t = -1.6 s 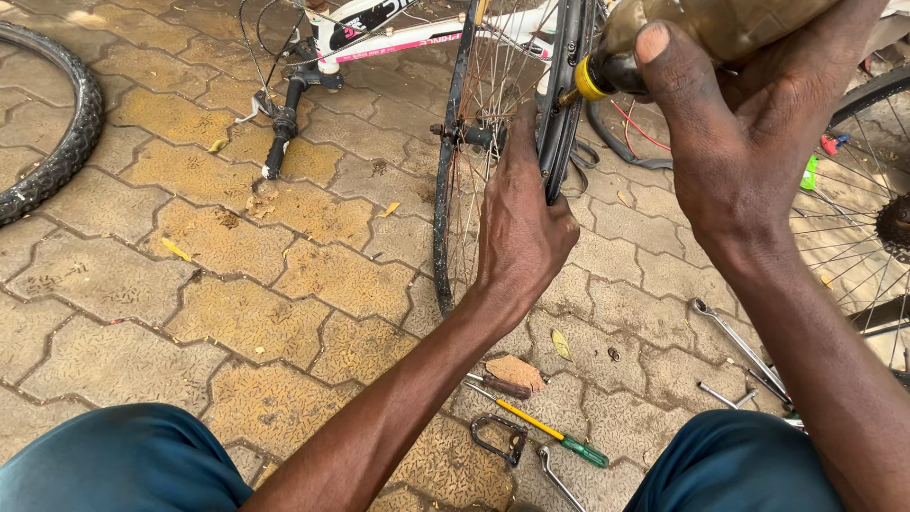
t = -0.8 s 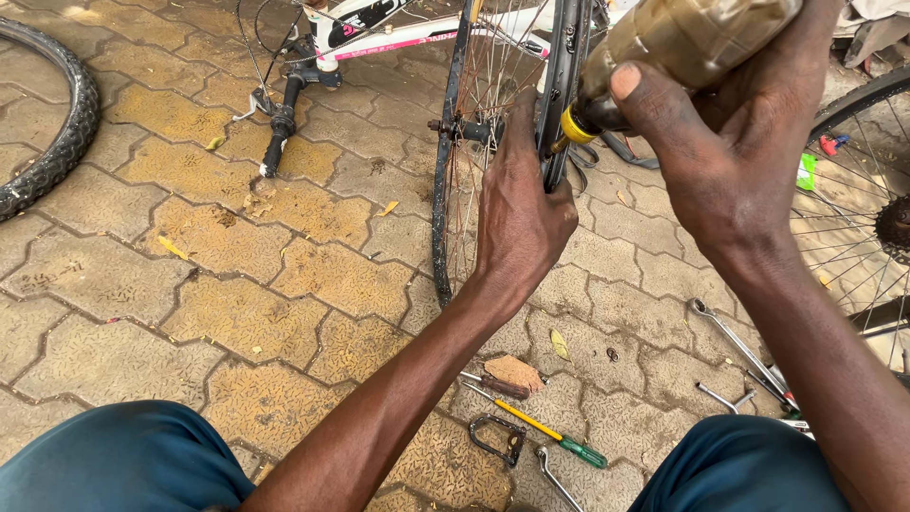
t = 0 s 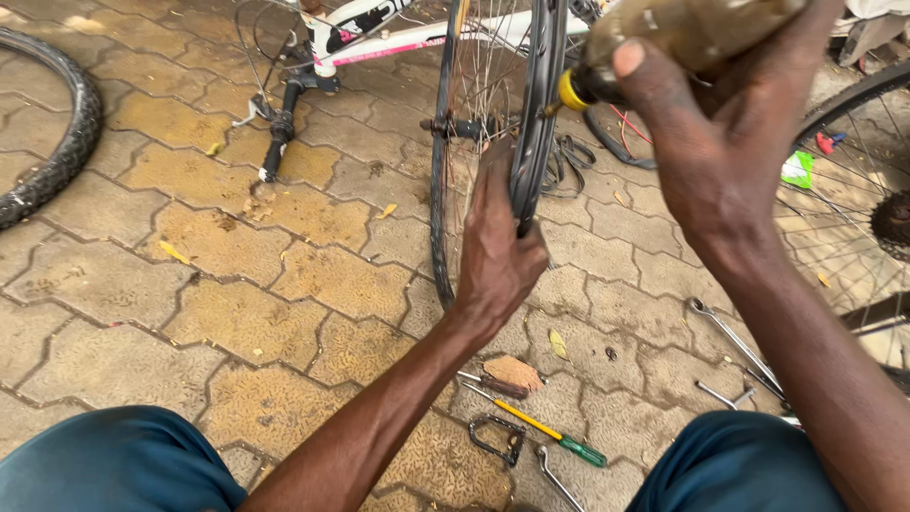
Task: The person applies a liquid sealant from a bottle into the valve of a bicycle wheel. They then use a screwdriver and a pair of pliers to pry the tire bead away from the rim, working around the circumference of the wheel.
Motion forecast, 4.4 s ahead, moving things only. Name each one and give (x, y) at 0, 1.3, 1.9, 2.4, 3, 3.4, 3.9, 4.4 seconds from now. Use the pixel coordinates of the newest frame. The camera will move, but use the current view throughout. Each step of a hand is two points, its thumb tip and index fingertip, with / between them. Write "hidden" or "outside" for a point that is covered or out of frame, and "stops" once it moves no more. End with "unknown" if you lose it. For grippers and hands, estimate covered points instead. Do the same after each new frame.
plastic bottle with yellow nozzle cap: (680, 36) (672, 40) (647, 54) (660, 42) (657, 46) (667, 44) (669, 44) (672, 30)
left hand: (520, 220)/(500, 145) (549, 166)/(523, 87) (565, 171)/(531, 91) (504, 226)/(497, 149) (532, 211)/(515, 114) (539, 208)/(524, 110) (528, 192)/(509, 111) (528, 203)/(505, 141)
right hand: (643, 99)/outside (646, 107)/(737, 5) (607, 130)/(706, 5) (627, 111)/(726, 2) (624, 117)/(722, 14) (632, 113)/(725, 16) (634, 118)/(730, 11) (657, 92)/outside

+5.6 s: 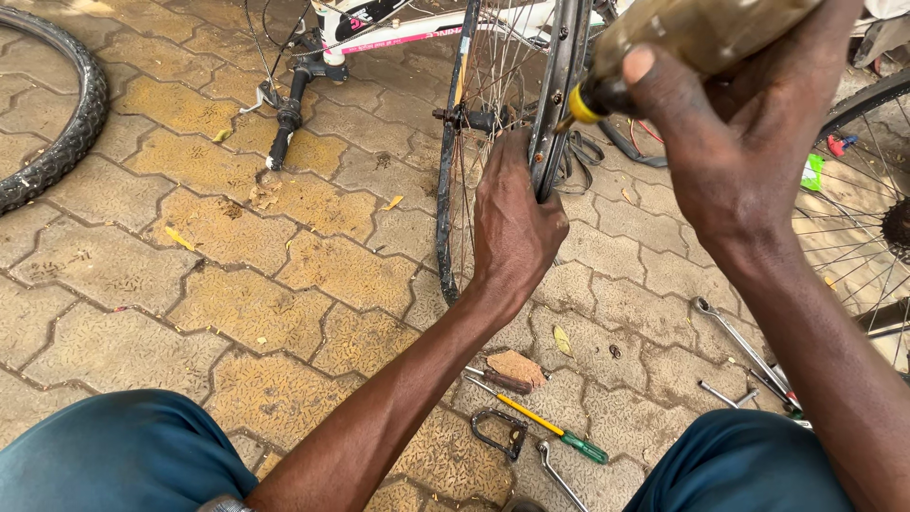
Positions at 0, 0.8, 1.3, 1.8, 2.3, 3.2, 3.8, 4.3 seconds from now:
plastic bottle with yellow nozzle cap: (690, 34) (663, 44) (701, 28) (679, 38) (681, 35) (686, 29) stops
left hand: (541, 201)/(527, 135) (552, 175)/(532, 119) (537, 201)/(522, 131) (546, 190)/(526, 113) (540, 181)/(511, 113) (547, 180)/(520, 88) stops
right hand: (644, 100)/outside (633, 119)/(730, 7) (667, 86)/outside (647, 112)/(748, 7) (650, 115)/(747, 15) (669, 98)/(768, 1) (666, 99)/(755, 4) (660, 99)/(761, 4)

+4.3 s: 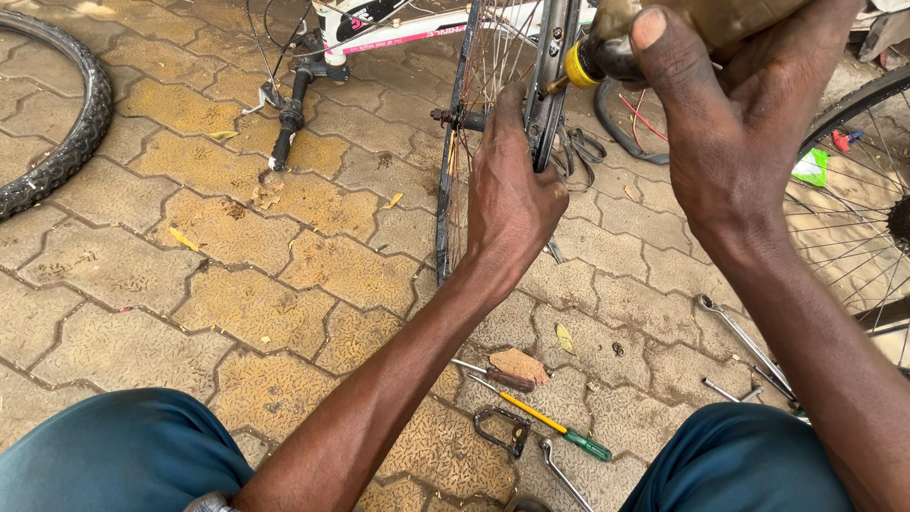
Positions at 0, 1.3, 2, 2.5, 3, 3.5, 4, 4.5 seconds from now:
plastic bottle with yellow nozzle cap: (694, 21) hidden hidden hidden hidden hidden hidden (712, 472)
bare spoked bicycle wheel without tire: (493, 122) (488, 121) (210, 177) (129, 259) stops
bicycle wheel with black tire: (900, 225) (900, 225) (900, 225) (900, 225) (694, 150) (545, 129) (480, 170) (476, 170)
left hand: (547, 175)/(522, 79) (483, 139)/(476, 68) (286, 73)/(303, 35) (270, 56)/(285, 30) (291, 36)/(307, 17) (224, 42)/(244, 25) (358, 225)/(323, 207) (364, 259)/(312, 256)
right hand: (663, 90)/outside (638, 304)/(637, 264) (629, 308)/(622, 273) (625, 325)/(612, 294) (635, 346)/(620, 315) (503, 324)/(478, 304) (559, 283)/(560, 274) (551, 310)/(553, 301)

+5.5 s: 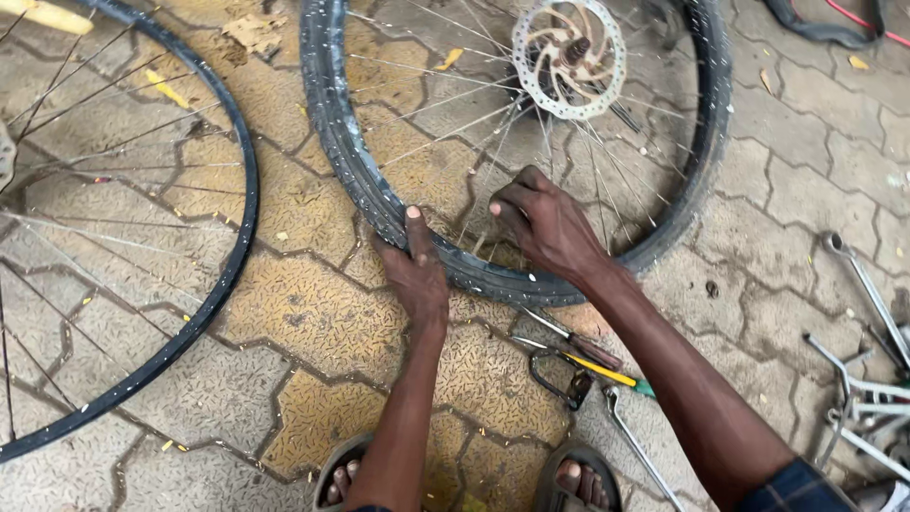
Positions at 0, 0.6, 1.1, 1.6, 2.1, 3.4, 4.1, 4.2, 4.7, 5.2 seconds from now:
bicycle wheel with black tire: (555, 78) (535, 84) (538, 81) (534, 77) (537, 80) (541, 78) (545, 74) (548, 74) (560, 67) (559, 64)
left hand: (418, 217)/(372, 234) (410, 223)/(367, 237) (407, 220)/(372, 232) (405, 217)/(368, 229) (407, 221)/(382, 229) (410, 214)/(380, 227) (411, 211)/(379, 227) (412, 211)/(379, 227) (417, 212)/(377, 225) (430, 231)/(365, 230)
right hand: (494, 219)/(498, 212) (476, 239)/(483, 248) (484, 223)/(504, 232) (478, 224)/(502, 232) (481, 232)/(508, 239) (481, 229)/(485, 240) (488, 229)/(481, 235) (491, 229)/(482, 236) (489, 225)/(490, 230) (493, 234)/(500, 242)

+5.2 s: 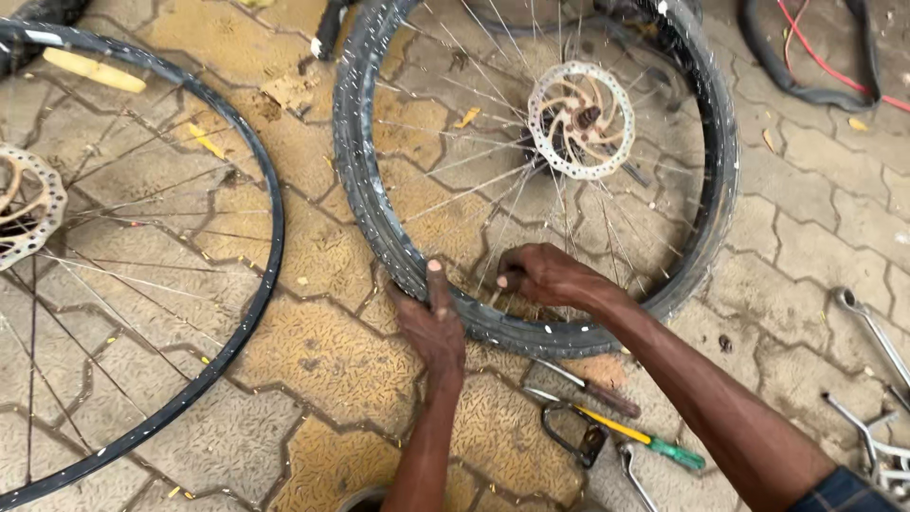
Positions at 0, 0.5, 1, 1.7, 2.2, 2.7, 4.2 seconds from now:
bicycle wheel with black tire: (566, 135) (586, 84) (584, 95) (600, 94) stops
left hand: (444, 278)/(382, 278) (446, 160)/(444, 179) (458, 180)/(422, 194) (474, 198)/(429, 218) (473, 195)/(414, 208) (473, 194)/(419, 208) (512, 261)/(485, 232)
right hand: (505, 281)/(512, 289) (531, 183)/(519, 182) (515, 206)/(507, 213) (520, 211)/(520, 211) (529, 213)/(527, 215) (667, 310)/(678, 324) (511, 209)/(483, 203)

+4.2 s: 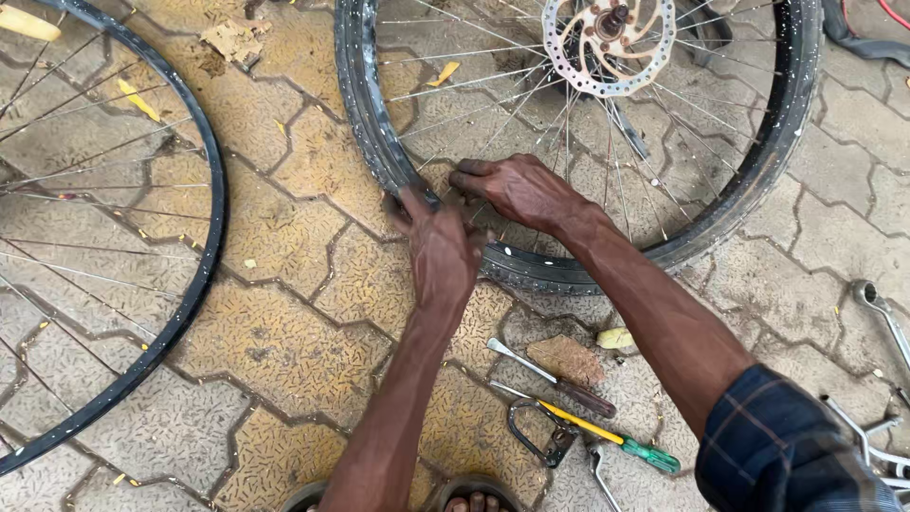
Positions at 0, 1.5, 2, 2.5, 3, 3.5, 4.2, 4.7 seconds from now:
bicycle wheel with black tire: (597, 57) (614, 66) (614, 64) (615, 63) (617, 65) (610, 68) (622, 76) (516, 72)
left hand: (483, 244)/(455, 210) (445, 218)/(410, 193) (450, 222)/(411, 197) (428, 207)/(412, 200) (407, 202)/(415, 209) (437, 217)/(395, 198) (454, 220)/(413, 198) (393, 153)/(375, 145)
right hand: (486, 187)/(455, 177) (459, 206)/(455, 193) (467, 207)/(459, 192) (466, 199)/(465, 191) (493, 181)/(471, 162) (472, 190)/(458, 173) (474, 212)/(474, 202) (627, 328)/(646, 319)

